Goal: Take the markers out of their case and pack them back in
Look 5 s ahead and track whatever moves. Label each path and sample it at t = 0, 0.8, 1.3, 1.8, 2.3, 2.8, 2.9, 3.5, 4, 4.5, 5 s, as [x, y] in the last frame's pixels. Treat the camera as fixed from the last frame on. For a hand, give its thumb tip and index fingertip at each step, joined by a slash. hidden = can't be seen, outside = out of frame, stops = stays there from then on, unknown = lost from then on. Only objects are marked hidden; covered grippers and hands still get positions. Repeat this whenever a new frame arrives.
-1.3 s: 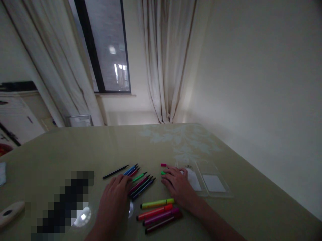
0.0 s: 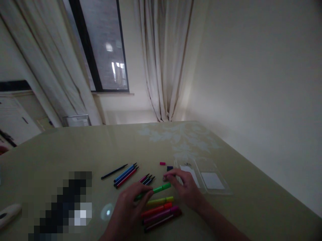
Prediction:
green marker: [153, 191] [156, 206] stops
blue marker: [125, 173] [125, 173] [125, 173] [138, 174] [148, 182] [152, 188] [152, 188] [154, 201] stops
light blue marker: [126, 175] [126, 175] [126, 175] [126, 175] [126, 175] [126, 175] [126, 175] [127, 172] [138, 175] [147, 178] [147, 179]
left hand: [151, 192]/[152, 194] [119, 178]/[122, 174] [119, 180]/[122, 183] [130, 177]/[133, 177] [141, 183]/[145, 182] [148, 188]/[150, 188] [149, 190]/[151, 190] [124, 177]/[126, 174] [129, 178]/[132, 176] [138, 182]/[141, 180] [138, 181]/[142, 180]
right hand: [166, 177]/[164, 177] [165, 180]/[162, 180] [165, 180]/[162, 179] [167, 175]/[164, 175] [165, 178]/[163, 177] [165, 183]/[164, 182] [168, 178]/[165, 178] [174, 176]/[173, 176] [172, 173]/[170, 175] [171, 173]/[169, 175] [169, 171]/[168, 174]

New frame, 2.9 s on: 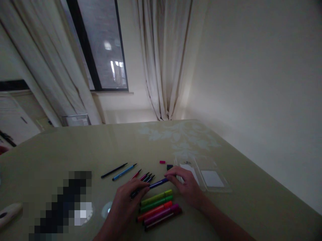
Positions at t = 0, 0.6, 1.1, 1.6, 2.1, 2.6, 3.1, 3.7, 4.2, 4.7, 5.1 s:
blue marker: [152, 186] [154, 197] stops
light blue marker: [124, 172] [127, 170] [138, 173] [147, 177] [147, 177] [148, 178] [151, 180] [153, 186] [159, 197] [155, 201] [155, 201]
dark pink marker: [144, 177] [144, 177] [144, 177] [144, 177] [144, 177] [144, 177] [144, 177] [144, 177] [144, 177] [138, 182] [140, 178]
light blue marker cap: hidden [171, 175] [169, 174] [168, 176] [166, 172] [164, 174] [164, 172] [165, 177] hidden hidden hidden
left hand: [149, 188]/[151, 188] [124, 176]/[126, 173] [129, 177]/[133, 174] [138, 181]/[141, 178] [138, 180]/[142, 178] [141, 181]/[145, 178] [144, 182]/[149, 178] [150, 187]/[153, 185] [153, 196]/[153, 198] [130, 181]/[134, 184] [133, 183]/[135, 185]
right hand: [168, 176]/[165, 177] [174, 174]/[174, 174] [172, 172]/[170, 173] [171, 171]/[169, 173] [169, 169]/[168, 172] [167, 171]/[166, 174] [166, 170]/[164, 169] [166, 177]/[164, 174] [164, 166]/[161, 164] [165, 163]/[163, 163] [165, 165]/[162, 166]

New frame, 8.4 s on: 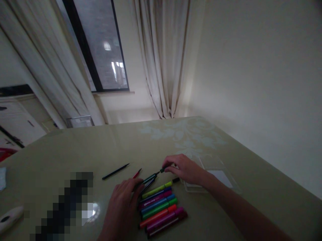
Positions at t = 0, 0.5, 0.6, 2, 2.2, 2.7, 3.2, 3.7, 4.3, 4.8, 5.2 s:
dark green marker: [149, 179] [150, 180] [151, 182] [156, 200] stops
red marker: [136, 175] [136, 175] [136, 175] [144, 180] [147, 179] [151, 183] [157, 191] [152, 180] stops
black marker: [116, 171] [116, 171] [116, 171] [116, 171] [116, 171] [116, 171] [116, 171] [124, 173] [145, 178] [151, 186] [149, 188]
dark purple marker: [149, 185] [149, 185] [149, 185] [149, 185] [149, 185] [149, 185] [149, 185] [149, 185] [149, 185] [149, 185] [141, 182]
red marker cap: hidden hidden hidden [162, 168] [162, 168] [160, 176] hidden hidden hidden hidden hidden
black marker cap: [176, 180] [176, 180] [176, 180] [176, 180] [176, 180] [176, 180] [175, 180] [168, 169] [162, 168] [160, 174] hidden
left hand: [142, 185]/[143, 183] [144, 187]/[145, 185] [146, 189]/[148, 187] [140, 182]/[141, 180] [143, 183]/[145, 182] [146, 187]/[149, 185] [152, 195]/[153, 195] [119, 177]/[121, 175] [140, 181]/[143, 179] [149, 188]/[150, 189] [140, 185]/[142, 186]
right hand: [165, 171]/[162, 171] [162, 173]/[160, 173] [162, 172]/[160, 172] [164, 169]/[162, 169] [163, 170]/[161, 170] [159, 176]/[158, 176] [176, 180]/[174, 178] [171, 173]/[168, 171] [163, 172]/[160, 170] [160, 168]/[160, 170] [174, 162]/[172, 163]

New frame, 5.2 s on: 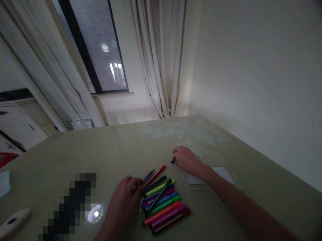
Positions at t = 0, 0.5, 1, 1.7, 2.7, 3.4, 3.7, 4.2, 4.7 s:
green marker: [164, 206] [164, 206] [164, 206] [164, 206] [172, 207] [145, 173] [144, 174] [140, 185] [140, 185]
light blue marker: [163, 201] [163, 201] [163, 201] [163, 201] [169, 202] hidden hidden hidden [138, 183]
dark green marker: [159, 196] [159, 196] [159, 196] [159, 196] [174, 205] hidden hidden hidden [137, 180]
red marker: [155, 176] [155, 176] [155, 176] hidden [171, 186] [139, 161] [134, 162] [124, 169] [124, 169]
dark purple marker: [144, 179] [147, 175] [148, 175] [152, 178] hidden [121, 180] [119, 182] [123, 175] [123, 175]
yellow-green marker: [159, 188] [159, 188] [159, 188] [159, 188] [170, 189] [143, 161] [139, 164] [131, 172] [131, 172]
orange marker: [162, 214] [162, 214] [162, 214] [162, 214] [174, 213] [146, 173] [146, 175] [141, 191] [141, 191]
magenta marker: [169, 216] [169, 216] [169, 216] [169, 216] [187, 223] [154, 175] [153, 179] [153, 185] [153, 185]
maroon marker: [172, 222] [172, 222] [172, 222] [172, 222] [184, 215] [152, 171] [151, 174] [156, 185] [170, 187]
clear plastic marker case: [209, 171] [209, 171] [209, 171] [209, 171] [209, 171] [205, 170] [194, 174] [193, 178] [198, 180]
dark purple marker cap: [173, 161] [162, 164] [162, 163] [160, 169] hidden hidden hidden hidden hidden
left hand: [143, 183]/[145, 185] [141, 181]/[143, 179] [142, 181]/[144, 179] [147, 183]/[150, 181] [175, 211]/[164, 175] [152, 172]/[140, 157] [152, 175]/[136, 159] [156, 184]/[155, 176] [172, 190]/[169, 185]
right hand: [176, 160]/[174, 161] [164, 166]/[162, 165] [164, 165]/[161, 164] [160, 168]/[159, 169] [184, 163]/[178, 160] [198, 162]/[196, 157] [189, 169]/[184, 163] [189, 171]/[184, 168] [173, 181]/[170, 182]

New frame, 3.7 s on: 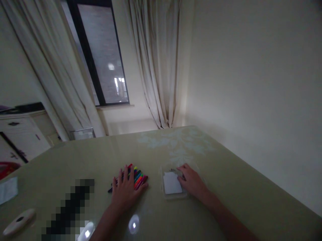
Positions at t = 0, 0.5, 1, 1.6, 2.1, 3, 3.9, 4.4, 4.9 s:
green marker: [137, 180] [132, 189] stops
red marker: [128, 167] [118, 168] stops
dark purple marker: [115, 186] [118, 180] stops
yellow-green marker: [133, 171] [126, 178] stops
orange marker: [139, 181] [133, 195] stops
magenta marker: [142, 180] [138, 178] [138, 178] [138, 178] [138, 178] [138, 178] [150, 177] [154, 173] [161, 178]
maroon marker: [144, 181] [147, 190] [155, 187] [157, 181] [162, 179] [160, 183] [156, 180] stops
left hand: [145, 183]/[132, 168] [148, 191]/[148, 183] [160, 194]/[158, 190] [158, 194]/[160, 190] [161, 202]/[164, 186] [165, 206]/[172, 204] [159, 190]/[159, 191] [159, 194]/[160, 190] [162, 207]/[171, 198]
right hand: [180, 177]/[176, 171] [179, 178]/[175, 176] [160, 184]/[159, 186] [167, 175]/[165, 171] [169, 171]/[167, 168] [166, 182]/[164, 183] [162, 177]/[162, 179] [164, 175]/[162, 173] [168, 176]/[165, 175]

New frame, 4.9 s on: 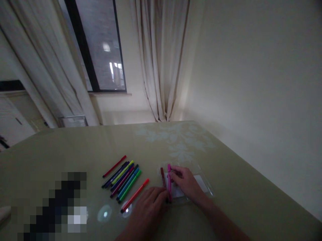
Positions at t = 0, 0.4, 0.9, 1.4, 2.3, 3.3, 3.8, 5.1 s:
green marker: [130, 187] [130, 187] [130, 187] [130, 187] [130, 187] [130, 187] [139, 173] [161, 178]
orange marker: [135, 195] [135, 195] [142, 187] [156, 185] [162, 181] [171, 180] [172, 185] [172, 185]
left hand: [161, 203]/[171, 195] [161, 203]/[173, 195] [142, 183]/[145, 182] [156, 183]/[156, 186] [159, 191]/[159, 191] [168, 206]/[178, 197] [143, 184]/[147, 181] [158, 187]/[158, 185]
right hand: [169, 172]/[165, 170] [167, 176]/[167, 178] [169, 174]/[168, 176] [159, 183]/[158, 180] [167, 172]/[163, 168] [170, 174]/[169, 175] [171, 173]/[170, 176] [170, 172]/[167, 167]

